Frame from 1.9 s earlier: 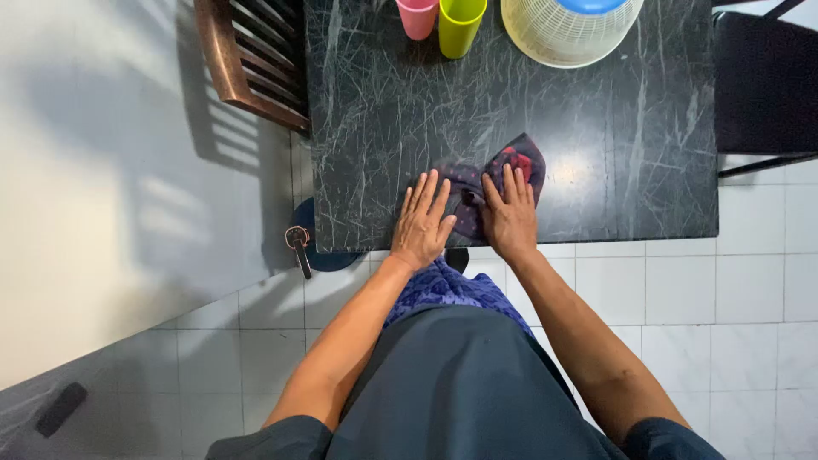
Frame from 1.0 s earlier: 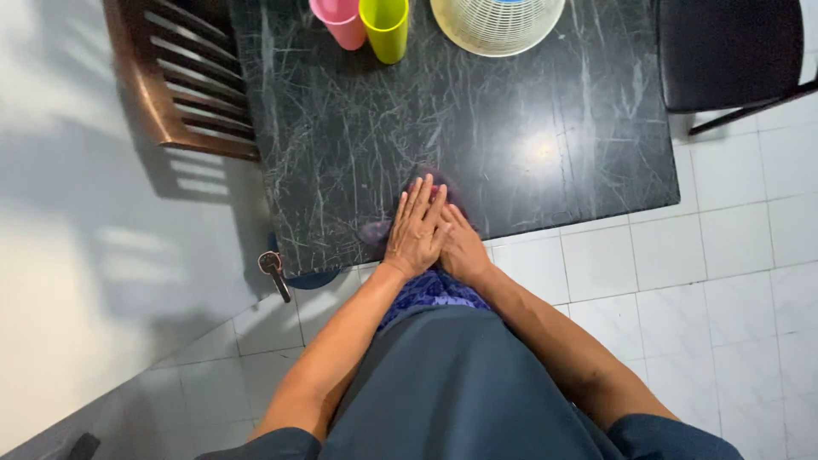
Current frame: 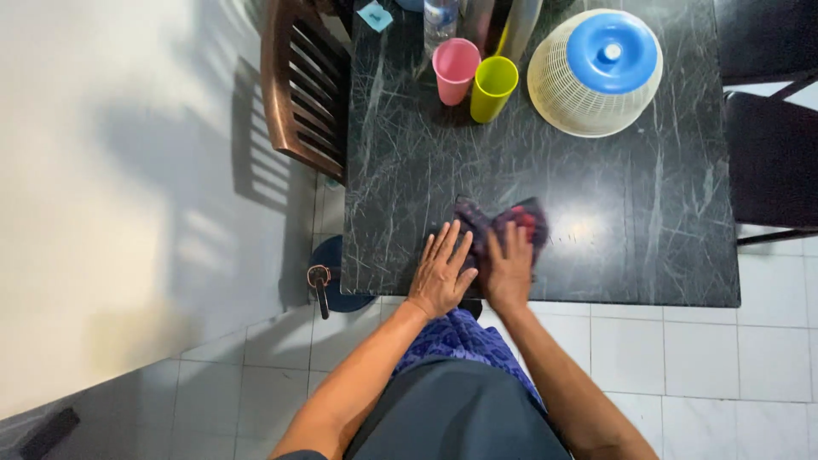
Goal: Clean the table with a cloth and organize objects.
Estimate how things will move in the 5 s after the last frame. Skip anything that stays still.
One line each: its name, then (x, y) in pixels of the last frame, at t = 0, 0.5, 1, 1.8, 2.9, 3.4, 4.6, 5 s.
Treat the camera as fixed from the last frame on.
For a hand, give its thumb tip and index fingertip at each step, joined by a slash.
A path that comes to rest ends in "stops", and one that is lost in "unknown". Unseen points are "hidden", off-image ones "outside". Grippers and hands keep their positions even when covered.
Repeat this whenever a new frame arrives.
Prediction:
dark purple patterned cloth: (496, 234) (508, 199) (468, 184) (466, 161) (384, 94) (388, 93) (378, 75) (376, 69)
left hand: (475, 270)/(469, 232) (463, 247)/(454, 211) (473, 223)/(456, 188) (458, 194)/(443, 165) (399, 112)/(389, 84) (397, 107)/(397, 83) (393, 94)/(390, 65) (394, 80)/(378, 51)
right hand: (486, 257)/(488, 230) (499, 217)/(499, 191) (471, 214)/(459, 190) (469, 182)/(469, 156) (422, 145)/(424, 126) (396, 132)/(403, 106) (377, 114)/(384, 80) (379, 106)/(388, 68)

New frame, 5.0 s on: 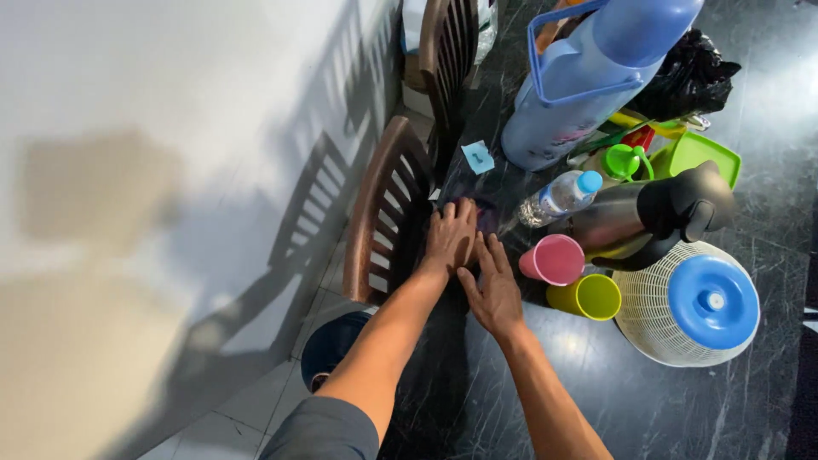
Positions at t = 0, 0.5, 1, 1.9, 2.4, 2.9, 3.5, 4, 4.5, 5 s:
dark purple patterned cloth: (463, 217) (460, 194) (473, 199) (475, 198) (430, 230) (446, 213) (447, 232) (452, 248) (462, 235) (451, 292)
left hand: (477, 234)/(472, 202) (483, 205)/(471, 173) (489, 215)/(486, 186) (500, 223)/(503, 198) (453, 247)/(435, 224) (464, 231)/(466, 205) (472, 247)/(464, 222) (471, 269)/(468, 243) (478, 253)/(483, 229) (470, 320)/(471, 288)
right hand: (460, 270)/(481, 234) (462, 270)/(480, 237) (458, 266)/(471, 236) (468, 220)/(491, 199) (426, 265)/(434, 228) (446, 234)/(465, 210) (449, 258)/(468, 228) (448, 278)/(464, 245) (459, 260)/(483, 233) (443, 331)/(464, 294)

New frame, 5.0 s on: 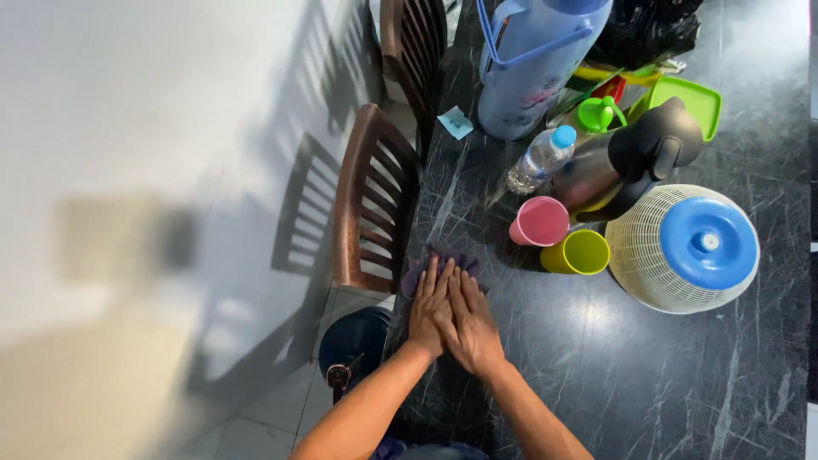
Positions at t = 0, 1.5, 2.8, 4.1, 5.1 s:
dark purple patterned cloth: (441, 272) (445, 262) (455, 297) (437, 305) (440, 300)
left hand: (463, 297)/(461, 266) (475, 285)/(476, 252) (477, 324)/(470, 288) (462, 326)/(453, 290) (469, 321)/(461, 284)
right hand: (437, 311)/(454, 273) (458, 293)/(474, 262) (451, 324)/(458, 289) (434, 327)/(443, 289) (438, 322)/(450, 285)

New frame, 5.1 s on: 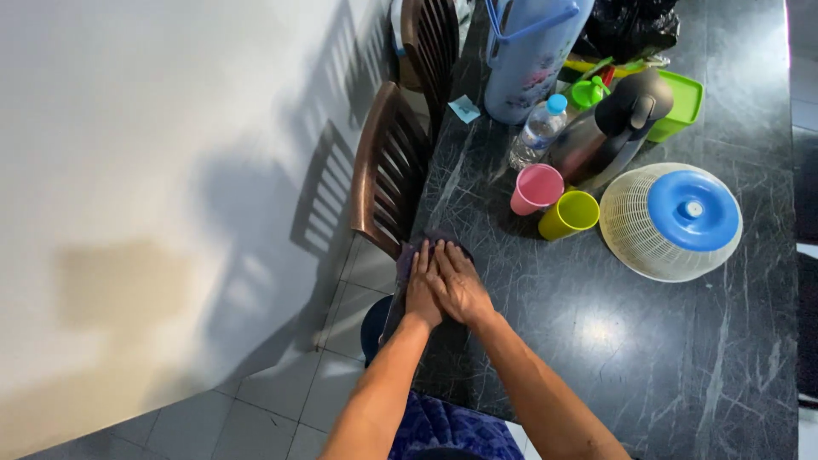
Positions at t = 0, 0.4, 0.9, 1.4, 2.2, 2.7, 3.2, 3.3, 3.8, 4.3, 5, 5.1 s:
dark purple patterned cloth: (432, 258) (461, 285) (443, 215) (432, 254) (446, 211) (442, 200) (446, 174) (445, 177) (447, 179) (457, 176) (448, 181) (447, 182)
left hand: (458, 277)/(451, 244) (472, 323)/(484, 288) (450, 241)/(457, 213) (436, 292)/(450, 260) (450, 240)/(468, 216) (417, 230)/(457, 216) (424, 207)/(466, 187) (426, 205)/(462, 190) (440, 202)/(472, 183) (437, 205)/(472, 192) stops
right hand: (429, 276)/(441, 245) (452, 306)/(472, 279) (429, 229)/(452, 208) (415, 273)/(445, 252) (429, 211)/(460, 204) (423, 197)/(454, 197) (428, 184)/(456, 182) (429, 184)/(457, 182) (440, 177)/(469, 177) (437, 175)/(467, 182) (435, 190)/(465, 191) (438, 189)/(467, 191)

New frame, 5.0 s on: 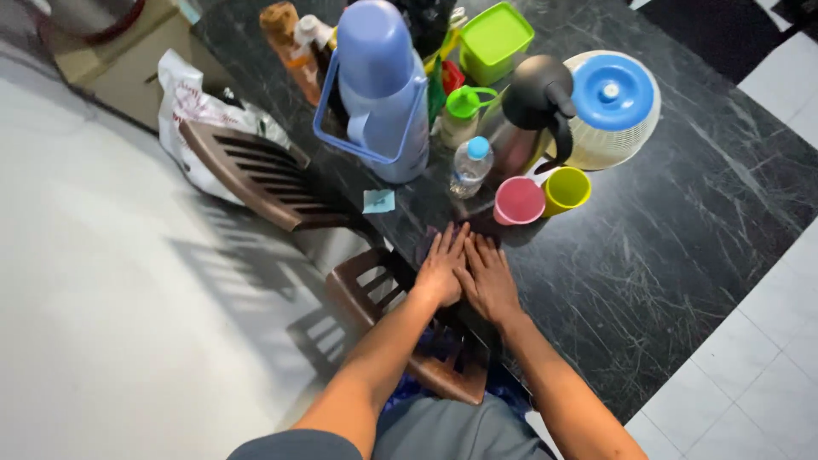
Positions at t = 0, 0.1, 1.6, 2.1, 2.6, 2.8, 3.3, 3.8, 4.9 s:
dark purple patterned cloth: (447, 248) (446, 248) (454, 257) (453, 260) (464, 266) (485, 267) (536, 283) (540, 280) (506, 243)
pink plastic cup: (519, 201) (519, 201) (519, 201) (518, 203) (548, 230) (580, 245) (656, 292) (667, 303) (672, 301)
yellow-green plastic cup: (566, 190) (566, 190) (566, 190) (566, 190) (566, 190) (566, 190) (566, 190) (566, 190) (606, 223)
left hand: (464, 272)/(469, 234) (464, 271)/(468, 231) (484, 279)/(480, 237) (492, 279)/(495, 237) (513, 272)/(521, 241) (531, 279)/(540, 248) (581, 311)/(595, 280) (568, 310)/(585, 282) (549, 254)/(552, 222)
right hand: (456, 270)/(469, 239) (455, 265)/(468, 235) (496, 248)/(510, 227) (510, 239)/(519, 219) (542, 256)/(549, 251) (575, 272)/(579, 265) (646, 313)/(651, 309) (632, 316)/(656, 311) (599, 244)/(606, 238)

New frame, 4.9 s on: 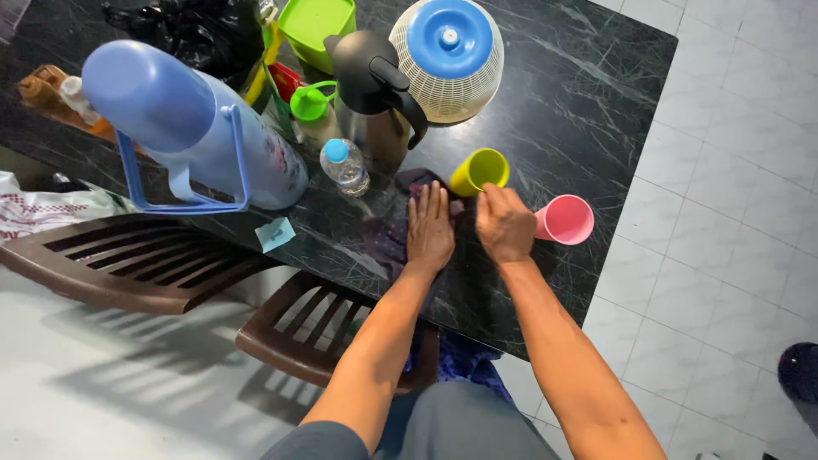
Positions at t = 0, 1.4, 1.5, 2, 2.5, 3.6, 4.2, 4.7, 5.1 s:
dark purple patterned cloth: (409, 224) (394, 223) (393, 227) (390, 225) (411, 227) (396, 222) (385, 161) (391, 208) (370, 208)
yellow-green plastic cup: (481, 172) (523, 194) stops
steel thermos jug with black lid and handle: (374, 98) (374, 98) (374, 98) (380, 98) (451, 107) (481, 116) stops
left hand: (450, 217)/(441, 187) (420, 230)/(415, 199) (418, 231)/(412, 204) (425, 220)/(414, 189) (445, 219)/(444, 189) (428, 227)/(418, 193) (415, 165)/(403, 136) (352, 200)/(386, 169) (387, 182)/(390, 162)
right hand: (480, 196)/(484, 188) (412, 212)/(418, 195) (406, 189)/(416, 168) (407, 131)/(413, 124) (468, 155)/(478, 159) (430, 237)/(446, 211) (390, 182)/(390, 150) (325, 186)/(357, 123) (330, 167)/(350, 119)

